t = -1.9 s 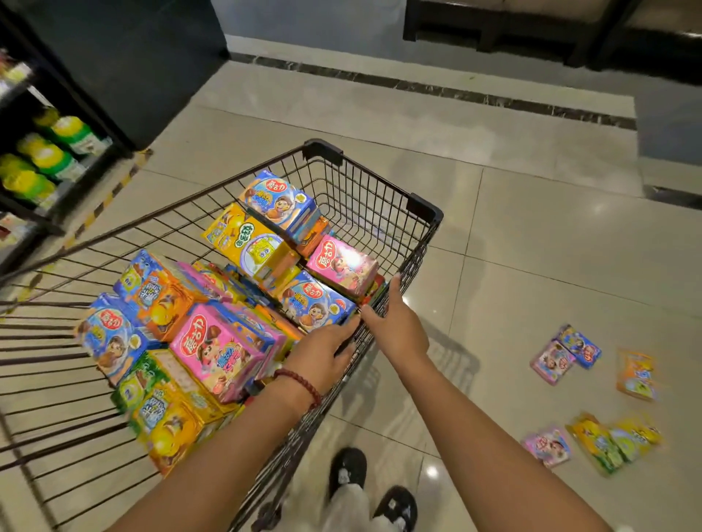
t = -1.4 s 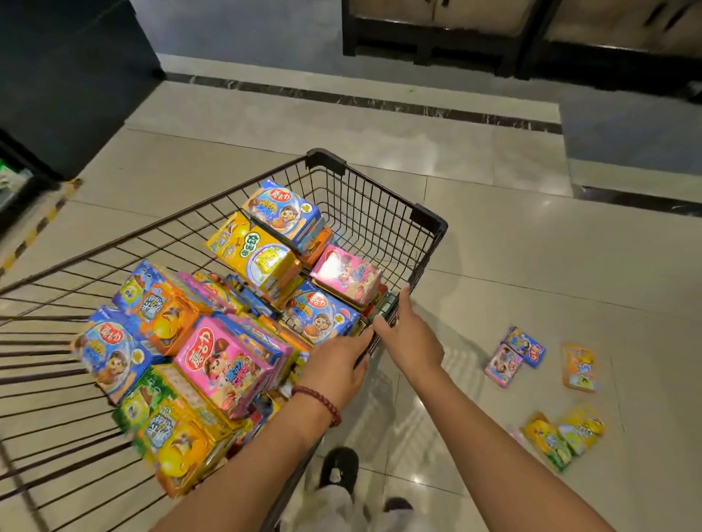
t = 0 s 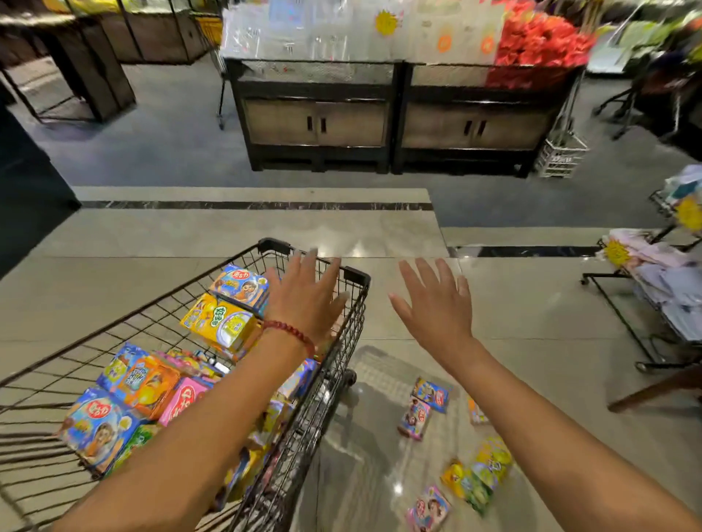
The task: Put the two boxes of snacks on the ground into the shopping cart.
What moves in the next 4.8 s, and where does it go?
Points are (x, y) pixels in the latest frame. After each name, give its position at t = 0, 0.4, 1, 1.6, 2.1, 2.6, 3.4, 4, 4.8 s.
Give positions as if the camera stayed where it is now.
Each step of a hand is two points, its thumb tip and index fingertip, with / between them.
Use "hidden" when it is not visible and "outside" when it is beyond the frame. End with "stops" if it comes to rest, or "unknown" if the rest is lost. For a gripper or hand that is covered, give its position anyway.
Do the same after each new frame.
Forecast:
light pink snack box: (429, 509) (429, 509) (429, 509) (429, 509) (435, 511) (448, 526) (489, 465) (353, 364) (272, 342)
yellow and green snack box: (466, 486) (466, 486) (466, 486) (466, 486) (458, 490) (476, 506) (556, 438) (419, 315) (305, 301)
left hand: (346, 287)/(336, 248) (470, 279)/(457, 236) (512, 469)/(481, 434) (441, 520)/(423, 486) outside/(425, 491) outside/(431, 505) (517, 481)/(449, 444) (381, 363)/(301, 354) (289, 344)/(248, 347)
right hand: (392, 293)/(404, 261) (545, 280)/(556, 244) (581, 452)/(580, 436) (481, 513)/(484, 486) (459, 502)/(460, 472) (475, 506)/(475, 474) (551, 437)/(539, 387) (413, 312)/(402, 269) (303, 300)/(293, 285)

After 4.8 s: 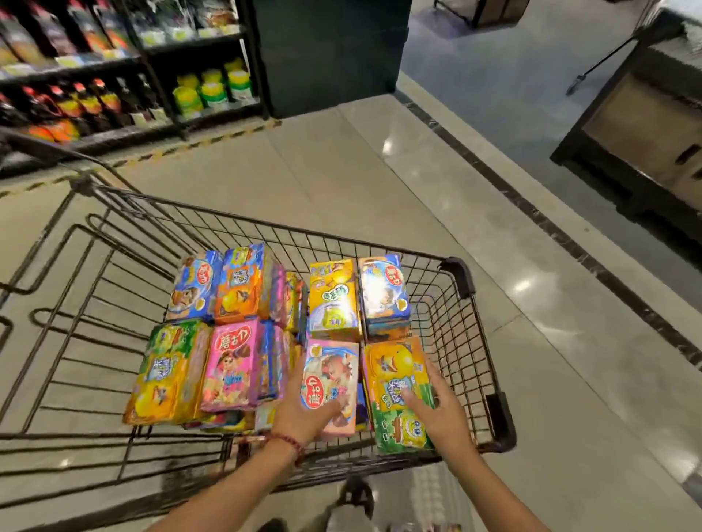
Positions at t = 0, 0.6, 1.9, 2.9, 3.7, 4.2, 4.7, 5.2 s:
light pink snack box: (330, 384) (336, 377) (338, 396) stops
yellow and green snack box: (399, 393) (388, 374) (391, 390) stops
left hand: (342, 403)/(312, 358) (350, 393)/(315, 360) (388, 398)/(393, 342) outside outside/(429, 516) outside/(426, 529) outside/(434, 517) outside
right hand: (398, 390)/(416, 353) (387, 373)/(405, 341) (495, 433)/(537, 407) outside outside outside outside outside

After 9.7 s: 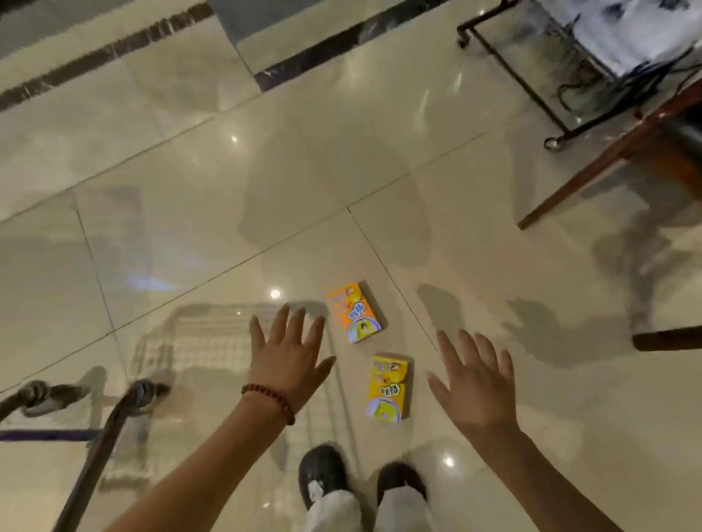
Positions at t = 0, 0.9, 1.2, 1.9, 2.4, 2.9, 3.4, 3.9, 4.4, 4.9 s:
orange snack box: (355, 312) (357, 311) (370, 314) (375, 319) (372, 330) (242, 341) hidden hidden hidden hidden
yellow snack box: (388, 388) (374, 383) (369, 382) (406, 351) (405, 358) (350, 370) hidden hidden hidden outside
left hand: (334, 358)/(320, 314) (370, 319)/(344, 311) (379, 327)/(357, 307) (379, 334)/(361, 306) (378, 350)/(356, 316) (268, 382)/(198, 324) unknown
right hand: (430, 371)/(442, 347) (360, 388)/(386, 370) (360, 380)/(386, 355) (399, 345)/(421, 328) (399, 354)/(417, 338) (334, 367)/(367, 308) unknown

